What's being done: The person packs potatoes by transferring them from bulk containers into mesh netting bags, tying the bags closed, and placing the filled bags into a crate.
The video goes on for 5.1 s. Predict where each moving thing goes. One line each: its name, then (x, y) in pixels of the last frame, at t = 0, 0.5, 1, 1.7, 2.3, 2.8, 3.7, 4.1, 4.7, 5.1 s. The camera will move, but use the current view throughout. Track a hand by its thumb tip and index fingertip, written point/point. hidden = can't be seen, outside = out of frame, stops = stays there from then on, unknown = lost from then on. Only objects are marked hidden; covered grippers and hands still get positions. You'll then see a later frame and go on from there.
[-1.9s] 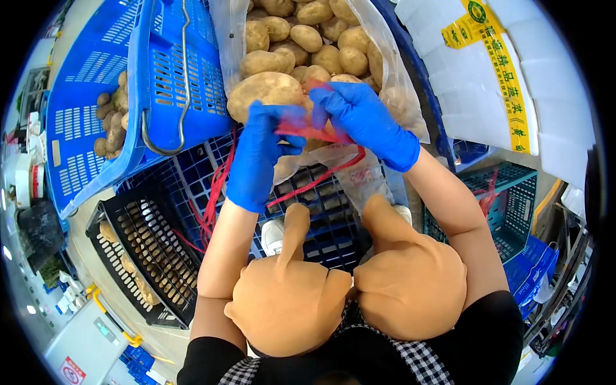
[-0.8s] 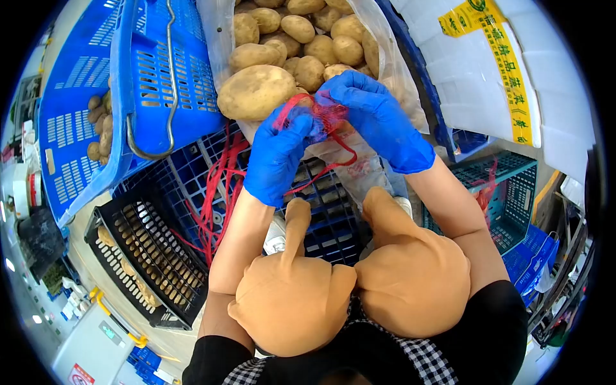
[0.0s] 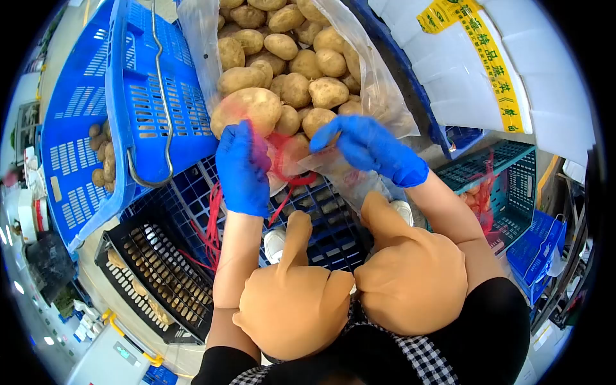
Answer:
red mesh bag: (277, 154) (313, 133) (261, 169) (272, 113) (271, 107) (275, 102) (279, 109) (278, 113) (279, 109) (275, 107)
small smooth yellow potato: hidden hidden hidden hidden hidden hidden hidden (254, 12) (271, 68) (271, 68)
left hand: (248, 124)/(253, 138) (275, 141)/(267, 135) (240, 126)/(259, 130) (252, 88)/(249, 81) (256, 80)/(251, 85) (255, 81)/(252, 77) (262, 85)/(259, 76) stops
right hand: (326, 146)/(320, 144) (361, 76)/(351, 77) (283, 40)/(285, 34) (292, 34)/(290, 17) (263, 23)/(292, 14) outside outside (250, 4)/outside outside (260, 11)/(256, 3)

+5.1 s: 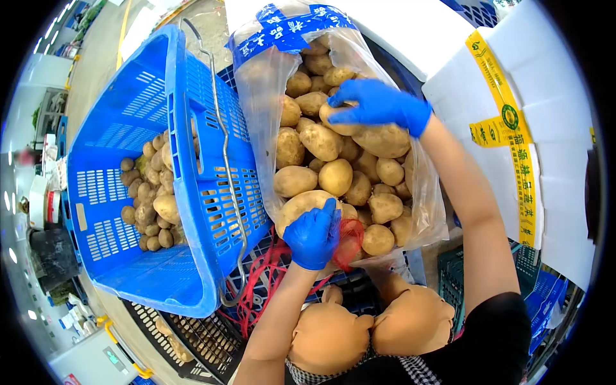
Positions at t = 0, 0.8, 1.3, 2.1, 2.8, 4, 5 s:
red mesh bag: (348, 241) (349, 240) (347, 239) (348, 240) (347, 241) (342, 291) (363, 290)
clear plastic sack of potatoes: (337, 144) (337, 144) (337, 144) (337, 144) (337, 144) (334, 174) (347, 183)
large oblong potato: (383, 140) (383, 140) (383, 140) (357, 122) hidden hidden hidden
left hand: (337, 211)/(334, 200) (335, 210)/(335, 201) (333, 211)/(332, 200) (332, 211)/(332, 204) (339, 212)/(334, 206) (346, 269)/(340, 263) (356, 280)/(359, 270)
right hand: (339, 121)/(333, 103) (317, 99)/(305, 80) (356, 74)/(354, 65) (358, 89)/(356, 97) (409, 199)/(402, 171) (406, 227)/(411, 213) (428, 224)/(405, 219)

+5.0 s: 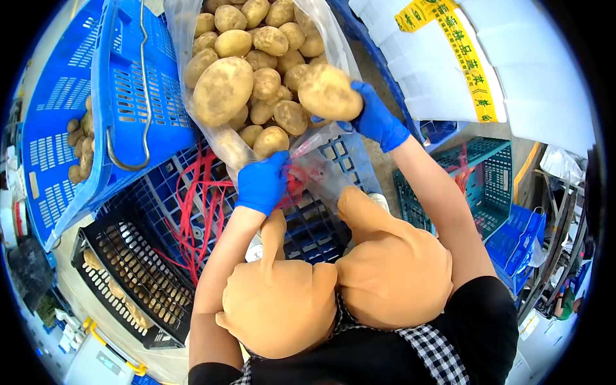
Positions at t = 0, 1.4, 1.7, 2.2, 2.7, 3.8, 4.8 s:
red mesh bag: (296, 181) (228, 148) outside (307, 50) (308, 53) (334, 60) (282, 43)
clear plastic sack of potatoes: (265, 72) (267, 59) stops
large round potato: (329, 91) (363, 75) (390, 54) (377, 53) (405, 50) (338, 98) (324, 24)
left hand: (285, 168)/(286, 156) (232, 103)/(247, 100) unknown
right hand: (352, 83)/(328, 89) (407, 67)/(335, 52) (437, 59)/(376, 32) (349, 81)/(413, 18) (436, 46)/(399, 29) (335, 77)/(314, 61) (324, 9)/(330, 7)

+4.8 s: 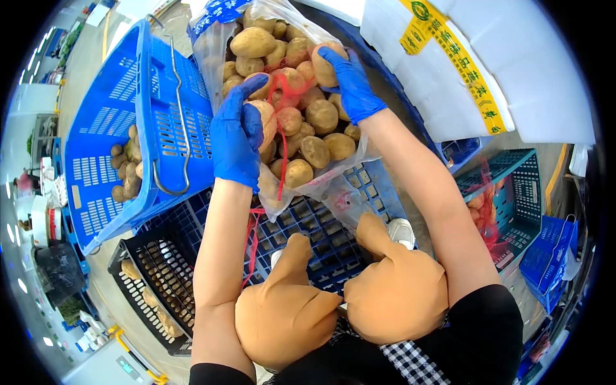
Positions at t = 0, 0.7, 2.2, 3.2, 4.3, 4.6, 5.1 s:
red mesh bag: (287, 91) (289, 85) (253, 85) (263, 76) (279, 31) (446, 135) (538, 264)
large round potato: (328, 64) (384, 81) hidden (347, 89) (307, 64) (403, 167) (511, 289)
medium round potato: hidden hidden (274, 63) (274, 63) (276, 83) (394, 110) (517, 264)
left hand: (244, 94)/(261, 82) (243, 73)/(263, 81) (207, 77)/(226, 72) (235, 90)/(252, 74) unknown
right hand: (324, 51)/(332, 46) (394, 58)/(377, 59) (321, 2)/(330, 2) (373, 48)/(312, 57) outside (500, 34)/(515, 74) unknown

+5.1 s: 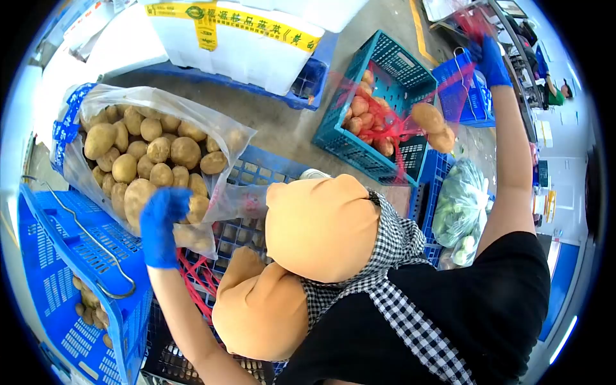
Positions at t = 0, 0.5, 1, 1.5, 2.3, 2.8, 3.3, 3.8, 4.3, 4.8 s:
red mesh bag: (445, 101) (405, 103) hidden hidden hidden hidden hidden hidden hidden hidden
red mesh bag: hidden hidden (178, 279) (167, 291) (143, 260) (157, 222) (161, 235) (159, 237) (147, 211) (165, 235)
left hand: (166, 191)/(182, 195) (210, 307)/(212, 304) (192, 285)/(187, 282) (181, 304)/(178, 302) (138, 280)/(137, 275) (141, 230)/(143, 230) (134, 250)/(138, 248) (153, 246)/(151, 245) (167, 233)/(173, 237) (157, 238)/(158, 237)
right hand: (478, 32)/(473, 35) (423, 93)/(418, 97) (372, 95)/(376, 92) (185, 274)/(174, 266) (123, 216)/(126, 224) (140, 190)/(146, 207) (152, 226)/(156, 229) (153, 222)/(162, 226) (145, 208)/(147, 206) (163, 229)/(164, 222)

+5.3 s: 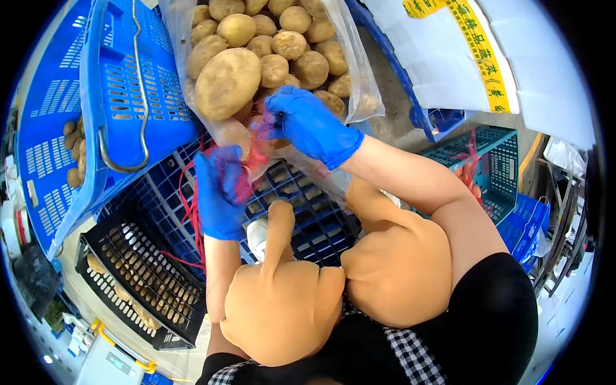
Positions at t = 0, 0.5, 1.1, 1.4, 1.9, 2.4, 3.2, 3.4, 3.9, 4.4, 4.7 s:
red mesh bag: (250, 154) (243, 172) (209, 170) (248, 167) (237, 150) (264, 139) (303, 119) (313, 112) (300, 113) (305, 122) (295, 119)
large golden potato: hidden hidden hidden hidden (357, 61) (354, 50) (344, 51) (341, 53) (320, 58) stops
left hand: (201, 157)/(227, 152) (181, 150)/(195, 141) (217, 156)/(223, 154) (257, 150)/(260, 150) (250, 133)/(252, 134) (276, 117)/(282, 118) (318, 111)/(326, 101) (333, 106)/(336, 95) (310, 95)/(310, 91) (322, 100)/(313, 88) (309, 98)/(305, 89)
right hand: (272, 94)/(280, 105) (263, 139)/(265, 142) (339, 66)/(330, 45) (330, 62)/(325, 38) (368, 69)/(330, 43) (391, 41)/(339, 30) (378, 40)/(324, 32) (378, 40)/(322, 34) (359, 45)/(301, 44) (366, 42)/(301, 42) (360, 45)/(302, 43)

